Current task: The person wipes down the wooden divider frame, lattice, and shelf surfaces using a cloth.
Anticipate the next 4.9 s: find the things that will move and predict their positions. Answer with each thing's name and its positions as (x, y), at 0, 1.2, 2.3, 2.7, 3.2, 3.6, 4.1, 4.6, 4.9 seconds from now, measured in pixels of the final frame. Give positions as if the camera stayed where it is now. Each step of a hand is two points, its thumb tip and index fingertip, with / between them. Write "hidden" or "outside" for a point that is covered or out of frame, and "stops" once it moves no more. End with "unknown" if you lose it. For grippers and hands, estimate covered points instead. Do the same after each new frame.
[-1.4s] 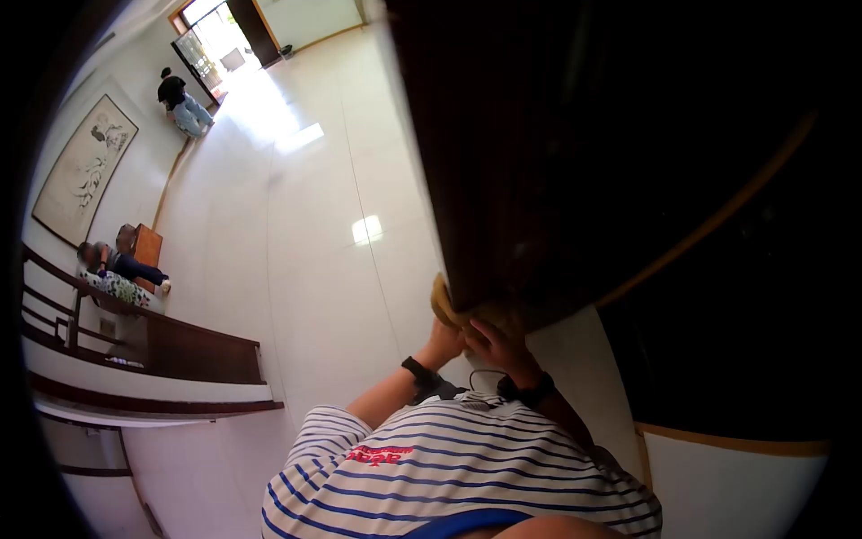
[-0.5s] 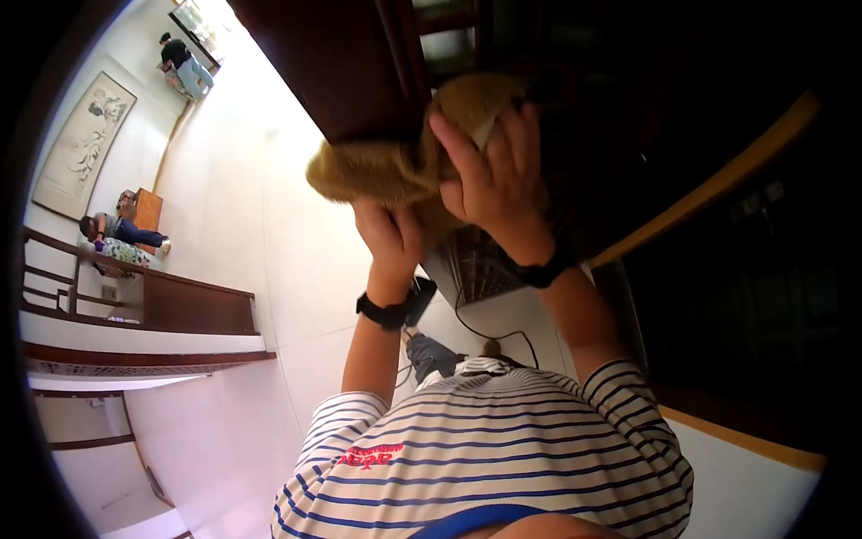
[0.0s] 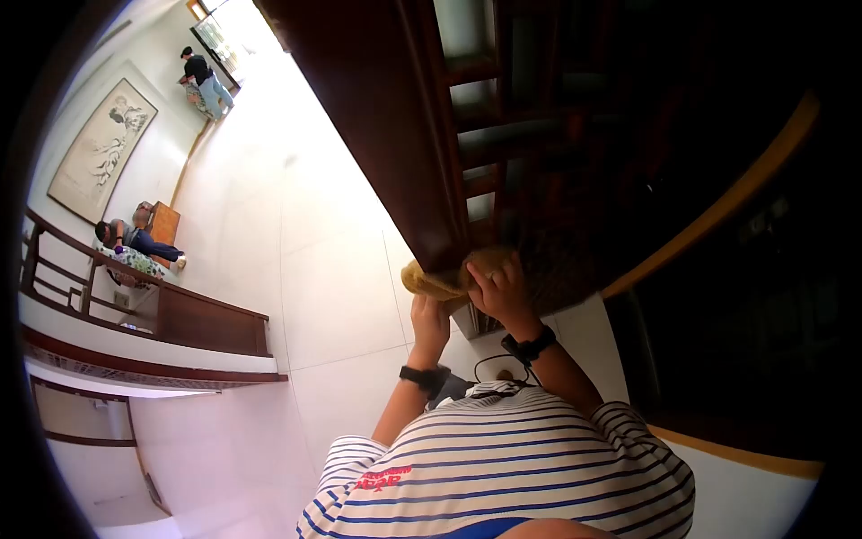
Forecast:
mustard brown cloth: (454, 279) (513, 254) (481, 195) (489, 196) (490, 239) (488, 263) (485, 289) (483, 226) (480, 237)
left hand: (440, 299)/(441, 282) (506, 270)/(510, 253) (498, 232)/(490, 211) (512, 228)/(502, 200) (499, 257)/(502, 239) (495, 280)/(496, 260) (485, 322)/(488, 295) (505, 259)/(489, 237) (504, 266)/(498, 243)
right hand: (470, 282)/(463, 262) (532, 245)/(536, 228) (511, 231)/(521, 174) (532, 227)/(535, 184) (526, 254)/(528, 221) (513, 270)/(518, 246) (516, 295)/(508, 271) (522, 247)/(516, 211) (521, 248)/(515, 225)

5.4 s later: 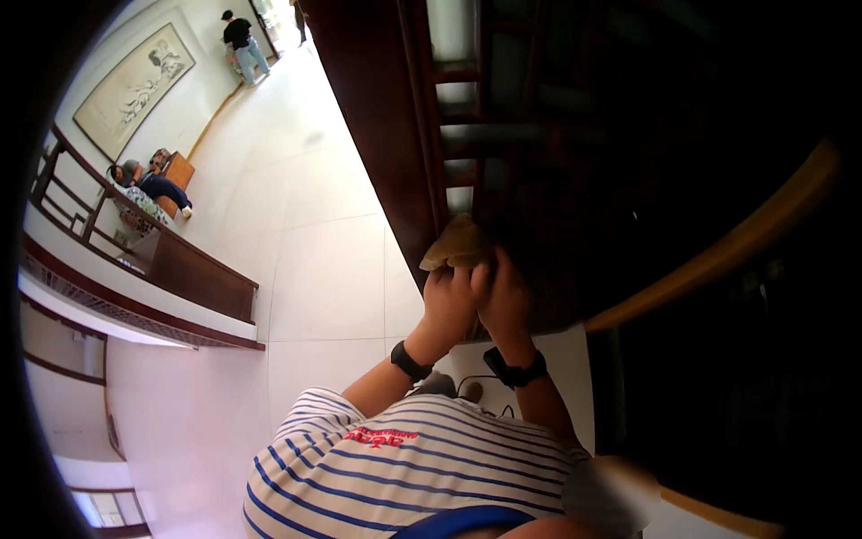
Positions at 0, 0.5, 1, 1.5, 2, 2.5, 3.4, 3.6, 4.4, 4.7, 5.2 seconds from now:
mustard brown cloth: (461, 247) (461, 263) (467, 277) (470, 280) (496, 223) (487, 256) (524, 233) (538, 230) (560, 247) (539, 244) (541, 265)
left hand: (475, 277)/(479, 257) (472, 296)/(478, 273) (477, 303)/(478, 283) (485, 314)/(480, 282) (496, 261)/(494, 234) (493, 289)/(488, 269) (535, 263)/(535, 240) (533, 256)/(532, 240) (528, 279)/(549, 239) (524, 277)/(548, 240) (504, 319)/(524, 284)
right hand: (476, 270)/(495, 245) (474, 281)/(490, 258) (480, 304)/(489, 283) (506, 306)/(511, 274) (524, 233)/(520, 200) (515, 272)/(513, 245) (543, 246)/(551, 233) (548, 246)/(559, 231) (593, 233)/(606, 213) (573, 242)/(583, 227) (570, 270)/(578, 249)

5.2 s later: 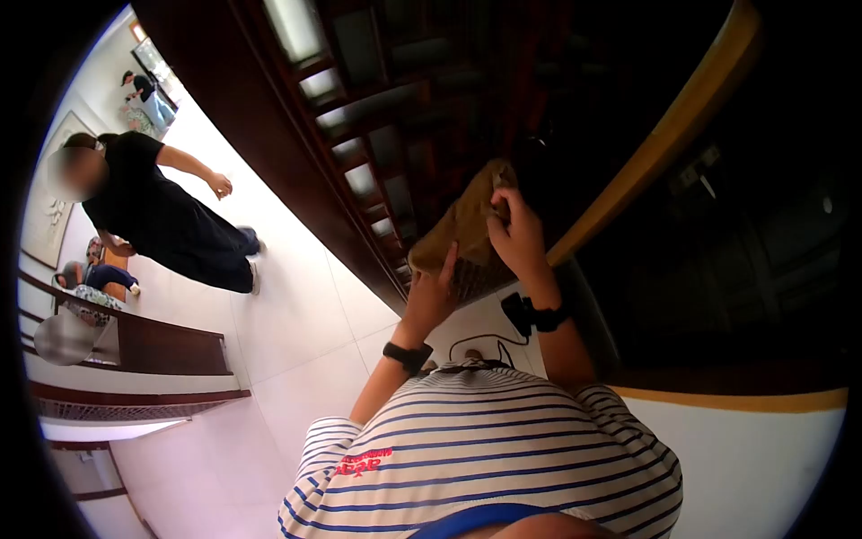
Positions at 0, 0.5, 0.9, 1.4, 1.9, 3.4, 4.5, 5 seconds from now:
mustard brown cloth: (465, 220) (360, 127) (391, 218) (369, 277) (331, 225) (363, 265) (429, 251) (380, 207)
left hand: (449, 283)/(455, 243) (348, 168)/(315, 133) (384, 237)/(372, 214) (386, 288)/(349, 268) (329, 219)/(299, 200) (350, 262)/(340, 252) (404, 246)/(390, 225) (403, 212)/(389, 209)
right hand: (493, 215)/(494, 192) (384, 113)/(387, 62) (399, 214)/(396, 195) (410, 300)/(405, 282) (354, 266)/(352, 247) (386, 298)/(379, 283) (474, 239)/(476, 223) (454, 215)/(446, 198)

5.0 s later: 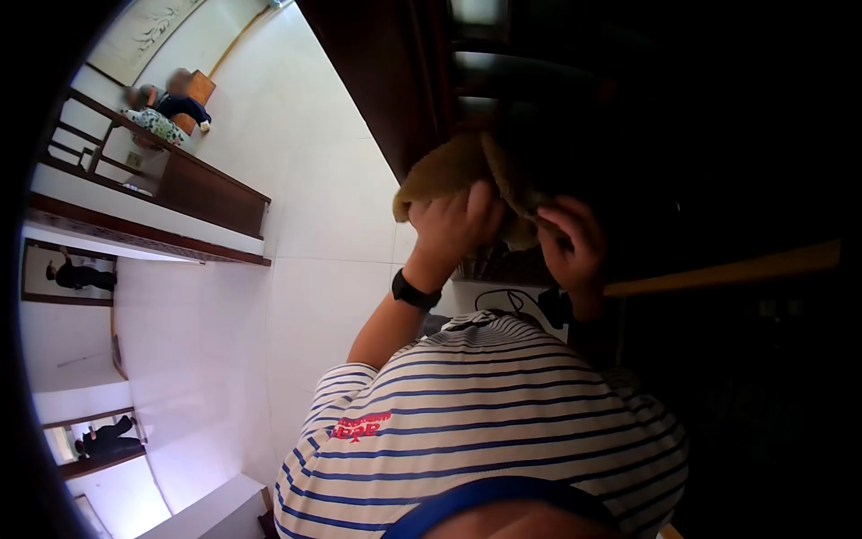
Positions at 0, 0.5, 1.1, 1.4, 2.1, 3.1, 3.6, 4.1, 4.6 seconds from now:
mustard brown cloth: (471, 175) (471, 189) (487, 199) (462, 161) (467, 181) (466, 218) (470, 222) stops
left hand: (492, 191)/(479, 182) (497, 218)/(486, 213) (483, 223)/(474, 213) (476, 204)/(470, 186) (479, 207)/(478, 182) (482, 226)/(478, 202) (494, 242)/(489, 212) stops
right hand: (541, 223)/(543, 205) (540, 231)/(547, 205) (520, 245)/(548, 206) (459, 191)/(480, 127) (467, 198)/(479, 158) (460, 231)/(473, 199) (475, 235)/(466, 210) (485, 233)/(469, 214) (489, 235)/(469, 217)

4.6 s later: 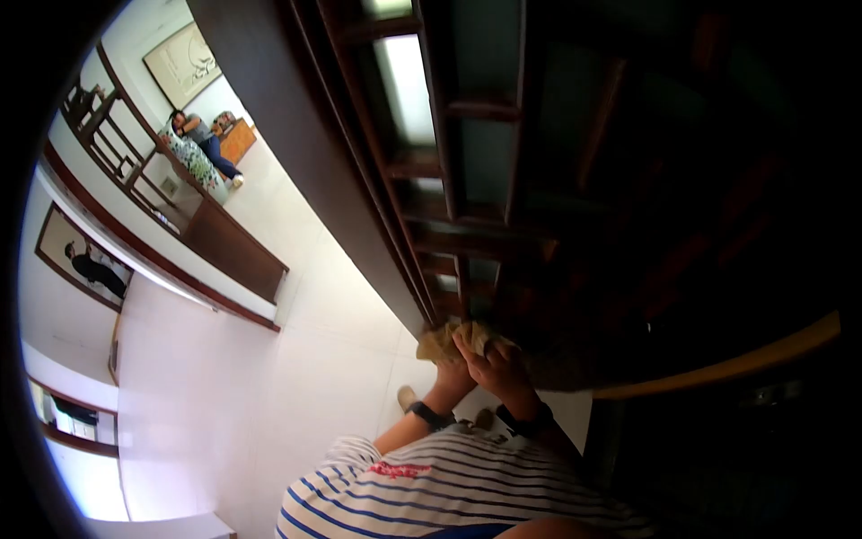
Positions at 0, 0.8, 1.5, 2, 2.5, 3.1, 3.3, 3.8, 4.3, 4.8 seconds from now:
mustard brown cloth: (461, 341) (467, 356) (506, 341) (498, 345) (474, 358) (493, 284) (508, 293) (508, 324) (485, 358) (417, 370)
left hand: (483, 353)/(475, 329) (449, 370)/(464, 360) (484, 338)/(492, 322) (487, 348)/(496, 327) (459, 372)/(470, 356) (453, 332)/(477, 296) (470, 307)/(504, 285) (474, 339)/(496, 321) (463, 375)/(476, 358) (445, 404)/(430, 417)
right hand: (473, 352)/(454, 336) (494, 374)/(502, 349) (502, 337)/(523, 320) (506, 338)/(515, 325) (478, 369)/(495, 347) (544, 303)/(621, 271) (548, 280)/(599, 248) (524, 323)/(555, 299) (482, 364)/(506, 340) (438, 381)/(423, 360)

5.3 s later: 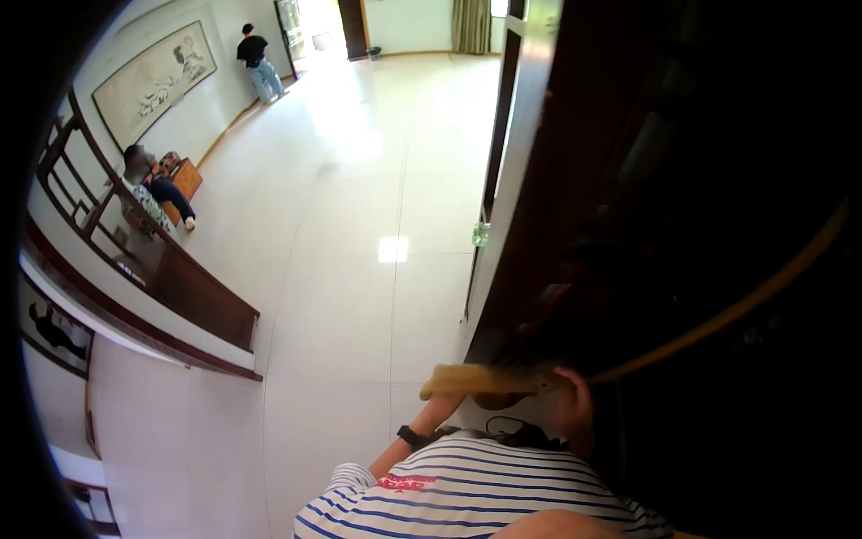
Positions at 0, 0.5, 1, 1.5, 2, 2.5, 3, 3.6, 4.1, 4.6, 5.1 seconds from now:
mustard brown cloth: (488, 381) (470, 307) (491, 313) (476, 330) (477, 326) (480, 362) (595, 357) (630, 270) (574, 320) (623, 271) (587, 281)
left hand: (466, 382)/(471, 379) (453, 307)/(453, 288) (484, 302)/(488, 284) (475, 272)/(463, 272) (488, 330)/(478, 303) (454, 354)/(455, 342) (537, 399)/(542, 394) (595, 278)/(598, 256) (556, 329)/(554, 309) (611, 279)/(606, 242) (611, 284)/(599, 247)
right hand: (550, 386)/(548, 372) (534, 338)/(575, 313) (491, 325)/(515, 319) (545, 359)/(596, 335) (478, 340)/(492, 322) (500, 383)/(502, 358) (615, 345)/(675, 315) (633, 274)/(672, 245) (585, 331)/(610, 307) (635, 279)/(659, 256) (603, 305)/(616, 291)

